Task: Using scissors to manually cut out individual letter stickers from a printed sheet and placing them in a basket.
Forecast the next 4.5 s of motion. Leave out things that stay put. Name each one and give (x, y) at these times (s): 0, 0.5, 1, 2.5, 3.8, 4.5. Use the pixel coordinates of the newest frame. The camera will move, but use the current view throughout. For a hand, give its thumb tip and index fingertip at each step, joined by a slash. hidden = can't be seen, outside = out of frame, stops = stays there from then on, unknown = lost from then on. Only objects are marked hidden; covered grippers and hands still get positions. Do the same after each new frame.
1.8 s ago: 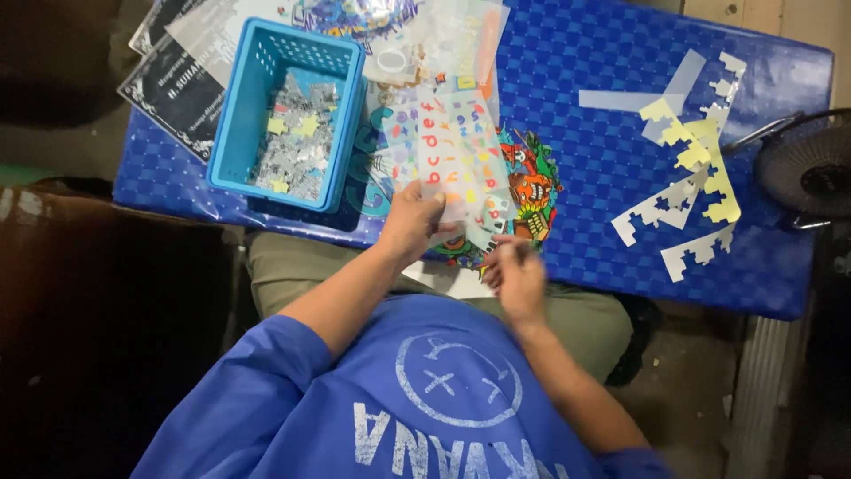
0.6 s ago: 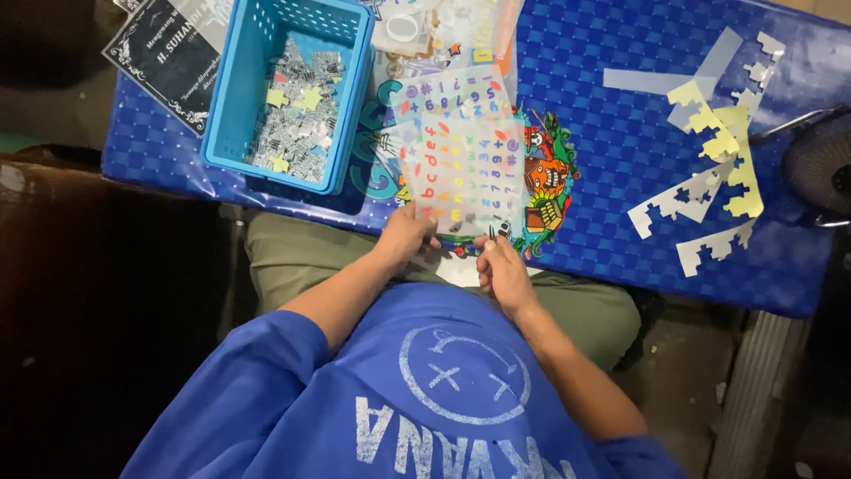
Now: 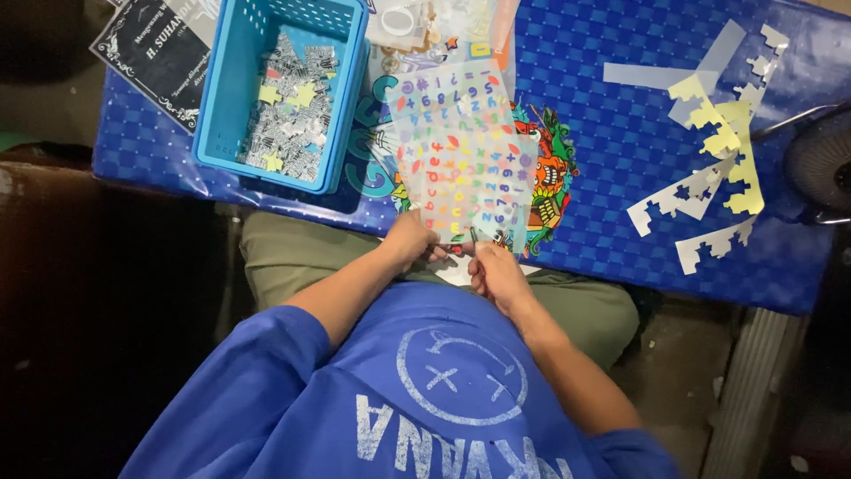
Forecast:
translucent alphabet sticker sheet: (469, 188) (482, 195) (486, 190) (480, 166) stops
left hand: (439, 239)/(439, 223) (449, 239)/(449, 227) (456, 231)/(457, 220) (467, 222)/(466, 209) stops
right hand: (478, 245)/(466, 252) (491, 232)/(473, 245) stops

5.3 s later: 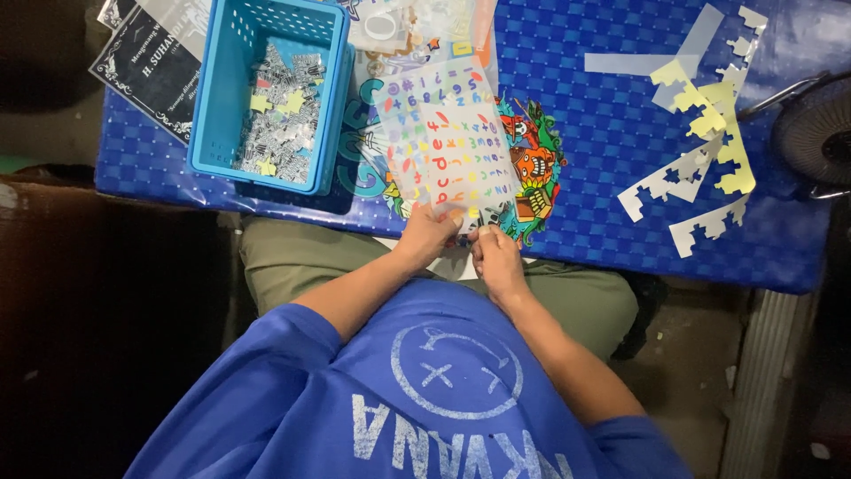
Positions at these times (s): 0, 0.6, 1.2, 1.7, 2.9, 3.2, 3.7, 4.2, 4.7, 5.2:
translucent alphabet sticker sheet: (469, 161) (468, 162) (469, 162) (470, 162) (473, 167) (475, 168) (477, 166) (474, 176) (469, 186) (505, 179)
small red-handled scissors: (481, 228) (481, 227) (481, 229) (483, 226) (483, 226) (483, 226) (478, 230) (498, 241) (492, 251) (501, 234)
left hand: (461, 217)/(462, 214) (462, 219)/(461, 217) (464, 222)/(462, 218) (466, 221)/(463, 219) (465, 224)/(463, 221) (465, 227)/(462, 222) (456, 219)/(454, 208) (440, 226)/(441, 216) (445, 228)/(445, 219) (458, 217)/(460, 235)
right hand: (484, 229)/(471, 244) (482, 229)/(471, 244) (482, 228)/(472, 246) (482, 227)/(474, 246) (485, 228)/(474, 241) (484, 228)/(474, 243) (482, 232)/(469, 241) (494, 225)/(482, 218) (490, 226)/(479, 216) (502, 221)/(506, 196)

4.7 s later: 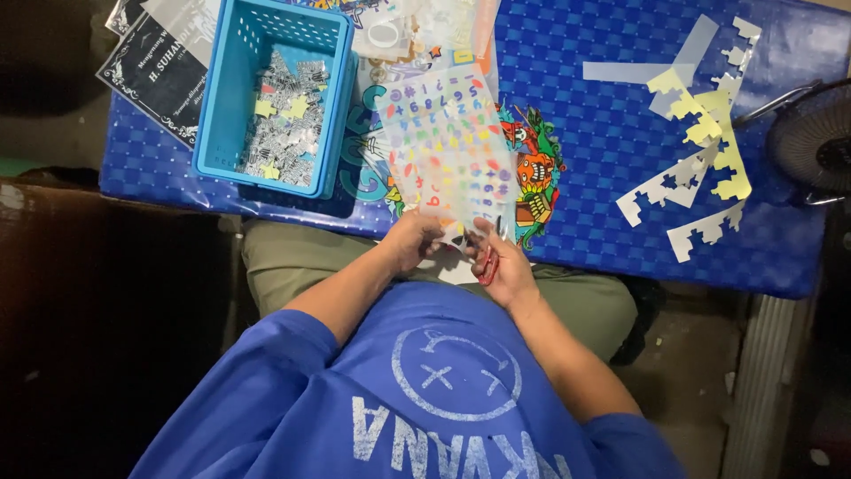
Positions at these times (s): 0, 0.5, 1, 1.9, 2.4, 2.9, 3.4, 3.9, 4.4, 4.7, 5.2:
translucent alphabet sticker sheet: (469, 190) (505, 184) (481, 188) (484, 187) (487, 188) (488, 196) (490, 198) (495, 202) (493, 200) (492, 200) (500, 203)
small red-handled scissors: (492, 255) (501, 239) (492, 246) (474, 248) (473, 250) (475, 253) (469, 240) stops
left hand: (445, 233)/(445, 223) (458, 221)/(460, 239) (457, 217)/(453, 215) (452, 213)/(453, 209) (448, 213)/(447, 214) (448, 219)/(446, 219) (455, 220)/(457, 218) stops
right hand: (490, 231)/(479, 220) (502, 225)/(506, 201) (488, 233)/(485, 211) (478, 233)/(461, 258) (475, 237)/(454, 250) (476, 239)/(459, 251) (475, 239)/(465, 257) (471, 237)/(467, 267) stops

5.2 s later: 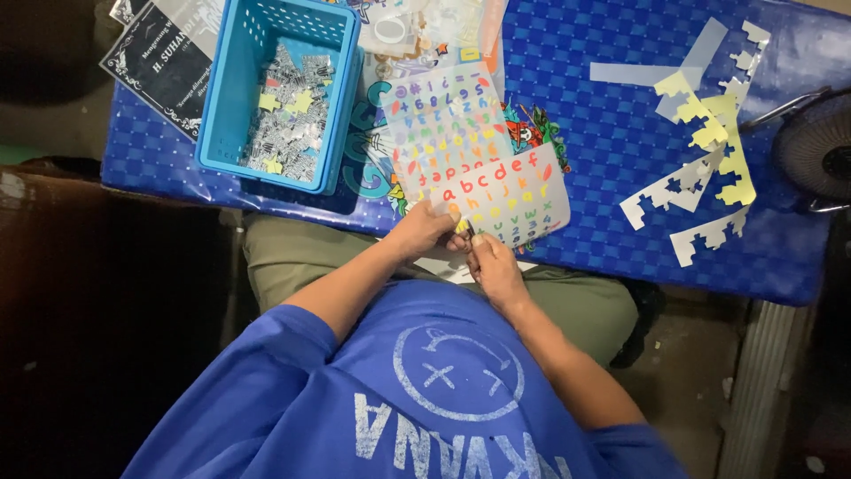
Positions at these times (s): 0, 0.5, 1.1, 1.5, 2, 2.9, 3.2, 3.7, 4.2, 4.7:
translucent alphabet sticker sheet: (503, 202) (506, 208) (510, 213) (512, 219) (510, 214) (515, 208) (508, 214) stops
small red-handled scissors: (472, 237) (472, 236) (472, 236) (472, 236) (484, 231) stops
left hand: (462, 216)/(465, 219) (458, 225)/(463, 226) (452, 224)/(458, 221) (454, 222)/(460, 217) (428, 179)/(416, 172) (479, 223)/(471, 224) (481, 213)/(475, 217) (480, 213)/(472, 221) (482, 214)/(477, 221) (485, 218)/(478, 225)
right hand: (476, 234)/(472, 264) (476, 237)/(466, 258) (476, 238)/(463, 254) (477, 238)/(464, 253) (488, 231)/(472, 245) (491, 224)/(480, 246) stops

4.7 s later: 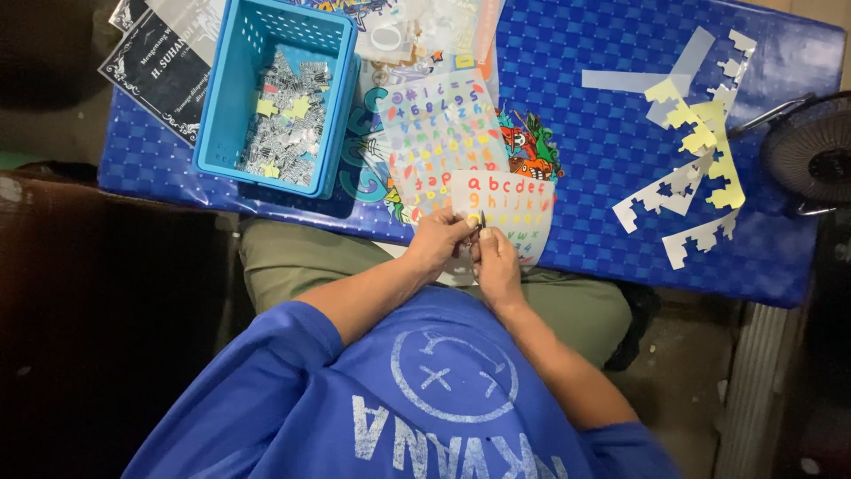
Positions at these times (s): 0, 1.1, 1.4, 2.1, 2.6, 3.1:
translucent alphabet sticker sheet: (503, 220) (519, 224) (520, 228) (497, 232) (497, 236) (489, 238)
left hand: (481, 221)/(474, 228) (476, 222)/(471, 226) (475, 223)/(468, 228) (468, 224)/(458, 230) (468, 228)/(456, 233) (457, 227)/(451, 235)

